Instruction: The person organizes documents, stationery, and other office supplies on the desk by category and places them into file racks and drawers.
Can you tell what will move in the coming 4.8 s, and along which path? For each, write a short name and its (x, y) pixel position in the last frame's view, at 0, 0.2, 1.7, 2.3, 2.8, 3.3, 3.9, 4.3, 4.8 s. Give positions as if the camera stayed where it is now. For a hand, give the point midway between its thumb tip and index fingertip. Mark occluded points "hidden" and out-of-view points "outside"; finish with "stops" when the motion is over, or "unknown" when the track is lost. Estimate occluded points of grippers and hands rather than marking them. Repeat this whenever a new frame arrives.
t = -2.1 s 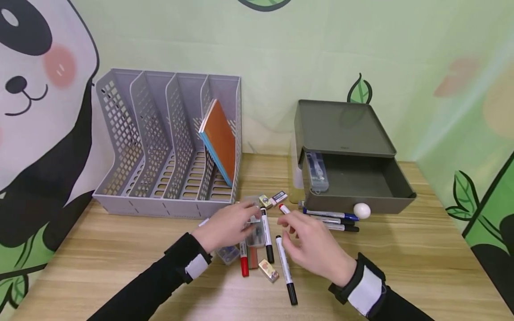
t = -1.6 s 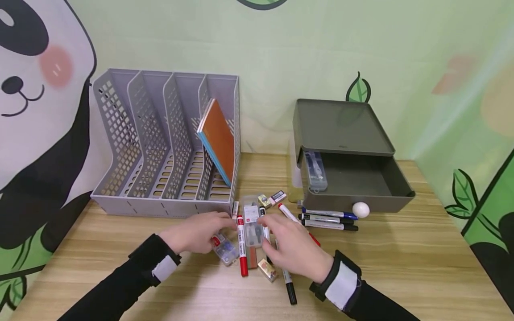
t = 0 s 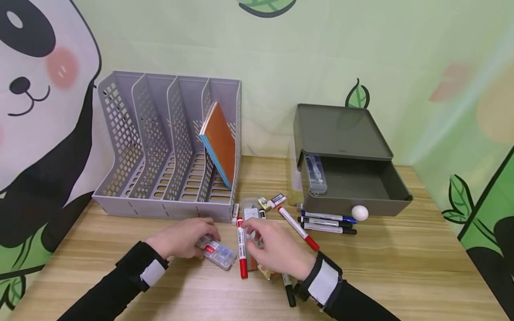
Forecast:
clear plastic case with blue contents and red label: (216, 252) (218, 252) (266, 227) (272, 216) (271, 219) (282, 218) (319, 179) (338, 169) (339, 181)
left hand: (212, 243) (214, 243) (259, 223) (254, 200) (259, 200) (264, 187) (291, 185) (313, 195) (312, 197)
right hand: (242, 229) (245, 229) (261, 226) (271, 218) (268, 218) (280, 212) (312, 173) (330, 160) (331, 172)

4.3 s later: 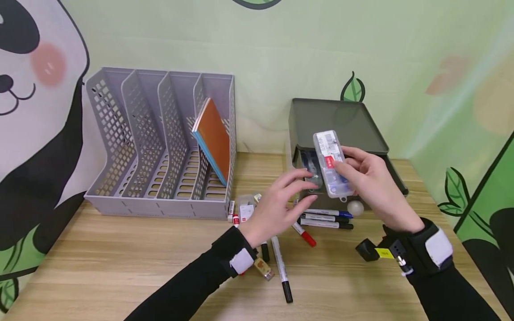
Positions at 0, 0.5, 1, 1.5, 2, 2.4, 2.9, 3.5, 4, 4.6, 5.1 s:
clear plastic case with blue contents and red label: (333, 164) (335, 177) (338, 171) (331, 169) stops
clear plastic compass case with white label: (247, 210) (247, 210) (247, 210) (247, 210) (247, 210) (247, 210) (247, 210) (247, 210) (251, 220) stops
left hand: (308, 191) (307, 193) (307, 193) (307, 194) (306, 194) (292, 188) (259, 198) (255, 215) (259, 220) (258, 229) (252, 230)
right hand: (325, 155) (326, 168) (329, 163) (326, 165) (327, 162) (326, 160) (305, 203) (278, 230) stops

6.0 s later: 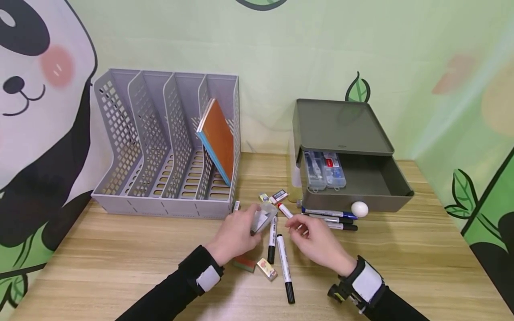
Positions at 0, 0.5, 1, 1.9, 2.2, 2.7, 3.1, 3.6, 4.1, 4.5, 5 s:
clear plastic compass case with white label: (262, 218) (268, 215) (271, 227) (264, 237) (263, 226) (273, 216) (295, 192) (341, 165) (350, 180) (365, 175) (363, 175)
left hand: (257, 217) (264, 215) (267, 222) (254, 235) (257, 229) (264, 221) (280, 197) (310, 192) stops
right hand: (283, 223) (278, 214) (272, 217) (267, 222) (265, 223) (275, 216) (296, 194) (337, 165) (344, 170) (358, 164) (356, 162)

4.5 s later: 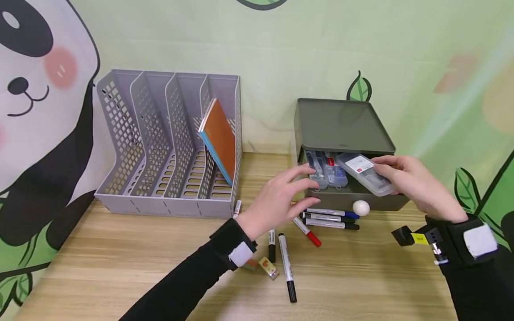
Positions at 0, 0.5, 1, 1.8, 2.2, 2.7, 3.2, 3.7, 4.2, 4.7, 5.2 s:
clear plastic compass case with white label: (366, 174) (365, 173) (356, 171) (351, 164) (351, 164) (351, 164) (351, 164) (351, 164) (351, 164) hidden hidden
dark gray drawer with white knob: (357, 185) (357, 185) (357, 185) (357, 185) (358, 183) (357, 182) (353, 175) (350, 171) (350, 169) (347, 166) (346, 160)
left hand: (310, 192) (310, 192) (311, 192) (305, 190) (300, 203) (300, 202) (297, 194) (298, 187) (299, 185) (300, 181) (299, 174)
right hand: (359, 163) (357, 161) (352, 164) (339, 185) (337, 199) (340, 197) (334, 188) (338, 181) (340, 181) (341, 171) (339, 164)

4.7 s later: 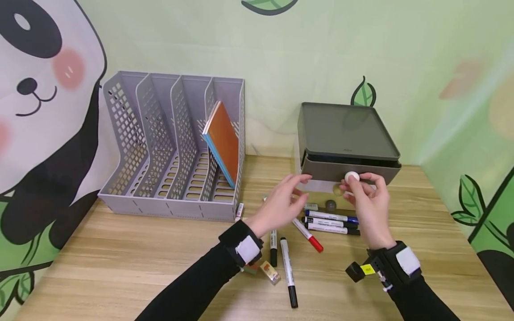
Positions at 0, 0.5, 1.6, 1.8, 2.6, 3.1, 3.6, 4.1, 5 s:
white drawer with yellow knob: (331, 186) (331, 186) (331, 186) (331, 186) (340, 184) (341, 188) (343, 192) (343, 191) (344, 198)
left hand: (303, 184) (302, 177) (292, 181) (295, 182) (296, 183) (296, 187) (295, 194) (300, 197) (301, 205)
right hand: (345, 176) (343, 168) (332, 187) (327, 188) (322, 188) (323, 193) (328, 205) (339, 197) (334, 205)

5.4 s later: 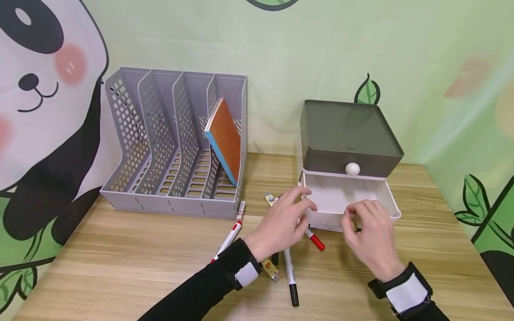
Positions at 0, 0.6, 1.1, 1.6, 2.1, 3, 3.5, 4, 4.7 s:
white marker with black cap: (275, 259) (275, 259) (275, 259) (275, 259) (278, 239) (274, 223) (281, 193) (293, 191) (303, 201)
left hand: (304, 210) (303, 212) (281, 209) (271, 233) (269, 241) (259, 225) (267, 205) (281, 202) (295, 206)
right hand: (338, 208) (336, 211) (319, 216) (299, 233) (293, 243) (293, 242) (294, 227) (302, 202) (299, 193)

